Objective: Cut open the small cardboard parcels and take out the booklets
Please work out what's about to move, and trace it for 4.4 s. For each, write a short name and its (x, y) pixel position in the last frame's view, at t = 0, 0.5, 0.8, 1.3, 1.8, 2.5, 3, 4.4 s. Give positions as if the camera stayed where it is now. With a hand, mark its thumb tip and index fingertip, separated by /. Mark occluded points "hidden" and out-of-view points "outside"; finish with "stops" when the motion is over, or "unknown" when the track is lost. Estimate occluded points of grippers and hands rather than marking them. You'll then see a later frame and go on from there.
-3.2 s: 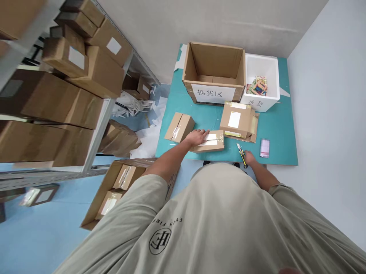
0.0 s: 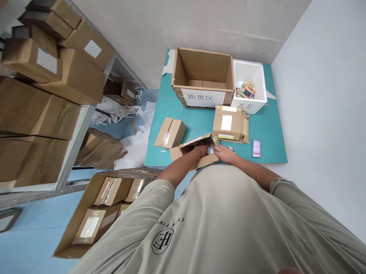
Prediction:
small cardboard parcel with yellowish tape: (197, 151) (199, 151) (204, 147) (219, 138) (225, 134) (219, 143) (212, 143) (225, 139)
yellow and black utility knife: (232, 149) (232, 149) (232, 149) (232, 149) (232, 149) (232, 149) (232, 149) (240, 133)
white plastic-wrapped booklet: hidden (214, 149) (216, 143) (184, 135) (197, 148) (199, 147) (203, 145) (203, 145)
right hand: (217, 154)/(216, 155) (221, 156)/(219, 157) (223, 152)/(221, 154) (236, 148)/(231, 149) (237, 137)/(235, 140) (224, 132)/(224, 137) (232, 144)/(233, 145) (234, 137)/(235, 136)

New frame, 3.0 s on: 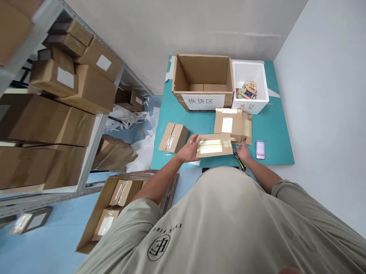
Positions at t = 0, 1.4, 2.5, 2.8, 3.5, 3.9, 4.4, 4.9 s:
small cardboard parcel with yellowish tape: (214, 145) (227, 141) (227, 147) stops
yellow and black utility knife: (240, 161) (242, 135) (232, 144) (233, 145) (235, 147) (234, 147) (229, 148) (228, 148)
left hand: (202, 159)/(204, 138) (225, 153)/(218, 125) (217, 157)/(217, 132) (216, 158)/(216, 133) (216, 160)/(215, 132) (215, 158)/(216, 135) stops
right hand: (235, 145)/(236, 147) (236, 138)/(237, 137) (234, 147)/(234, 145) (236, 148)/(236, 146) (236, 149)/(237, 148) (236, 150)/(236, 147) (230, 149)/(230, 148) (231, 149)/(232, 147)

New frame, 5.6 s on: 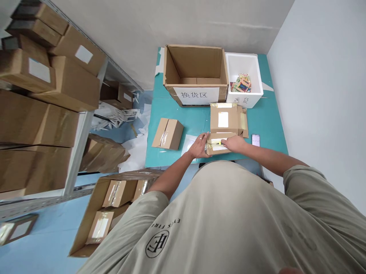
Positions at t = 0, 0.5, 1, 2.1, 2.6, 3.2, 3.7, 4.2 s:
yellow and black utility knife: (220, 144) (217, 143) (218, 144) (224, 143) (225, 141) (242, 140) (240, 142) (245, 147)
left hand: (211, 157)/(209, 133) (212, 155)/(210, 133) (213, 156)/(213, 135) (214, 156)/(214, 135) (214, 156)/(214, 135) (210, 158)/(208, 136) (217, 158)/(214, 135) (216, 155)/(219, 135)
right hand: (224, 145)/(224, 144) (225, 144)/(222, 144) (226, 145)/(224, 145) (227, 145)/(228, 144) (229, 143)/(228, 142) (247, 142)/(245, 141) (245, 145)/(244, 142) (247, 149)/(249, 149)

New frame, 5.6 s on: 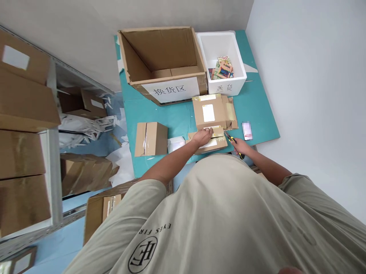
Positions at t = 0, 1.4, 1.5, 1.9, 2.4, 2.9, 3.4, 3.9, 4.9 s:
left hand: (208, 135)/(211, 129) (208, 141)/(209, 129) (207, 140)/(209, 129) (207, 141)/(209, 130) (208, 141)/(210, 130) (208, 142)/(211, 133) (207, 142)/(210, 132) (206, 136)/(208, 133) (213, 150)/(209, 141)
right hand: (230, 141)/(231, 144) (225, 137)/(229, 141) (225, 135)/(229, 140) (225, 136)/(229, 141) (228, 136)/(231, 141) (229, 141)/(235, 144) (230, 143)/(234, 147) (230, 140)/(233, 142) (227, 143)/(232, 145)

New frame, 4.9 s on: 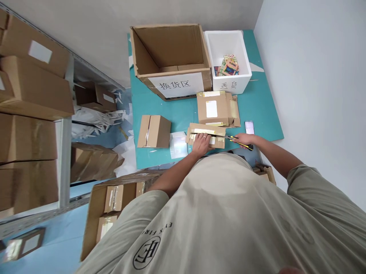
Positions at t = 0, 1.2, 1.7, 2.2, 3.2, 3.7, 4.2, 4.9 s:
small cardboard parcel with yellowish tape: (206, 136) (206, 136) (206, 137) (204, 136) (204, 135) (195, 136) (196, 138) (188, 140)
yellow and black utility knife: (240, 142) (239, 145) (237, 146) (236, 147) (239, 135) (231, 142) (227, 142) (213, 144)
left hand: (214, 147)/(210, 138) (212, 147)/(210, 139) (212, 147)/(210, 140) (211, 147)/(207, 141) (219, 144)/(214, 136) (193, 143)/(197, 138) (189, 142)/(193, 127) (201, 135)/(203, 125)
right hand: (228, 140)/(233, 144) (230, 145)/(235, 148) (227, 144)/(233, 147) (227, 145)/(232, 147) (233, 129)/(236, 134) (226, 139)/(229, 142) (223, 141)/(224, 142) (207, 139)/(210, 139)

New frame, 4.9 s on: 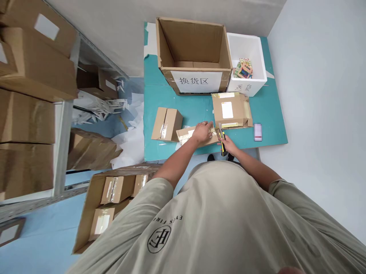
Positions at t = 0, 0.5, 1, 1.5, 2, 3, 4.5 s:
left hand: (211, 133)/(213, 124) (208, 136)/(210, 125) (209, 136)/(209, 126) (209, 136)/(210, 126) (209, 134)/(210, 125) (208, 124)/(210, 122) (200, 142)/(203, 144)
right hand: (217, 137)/(219, 138) (218, 140)/(218, 140) (220, 141)/(219, 141) (221, 141)/(222, 143) (220, 140)/(222, 141) (223, 139)/(223, 140) (225, 144)/(223, 141)

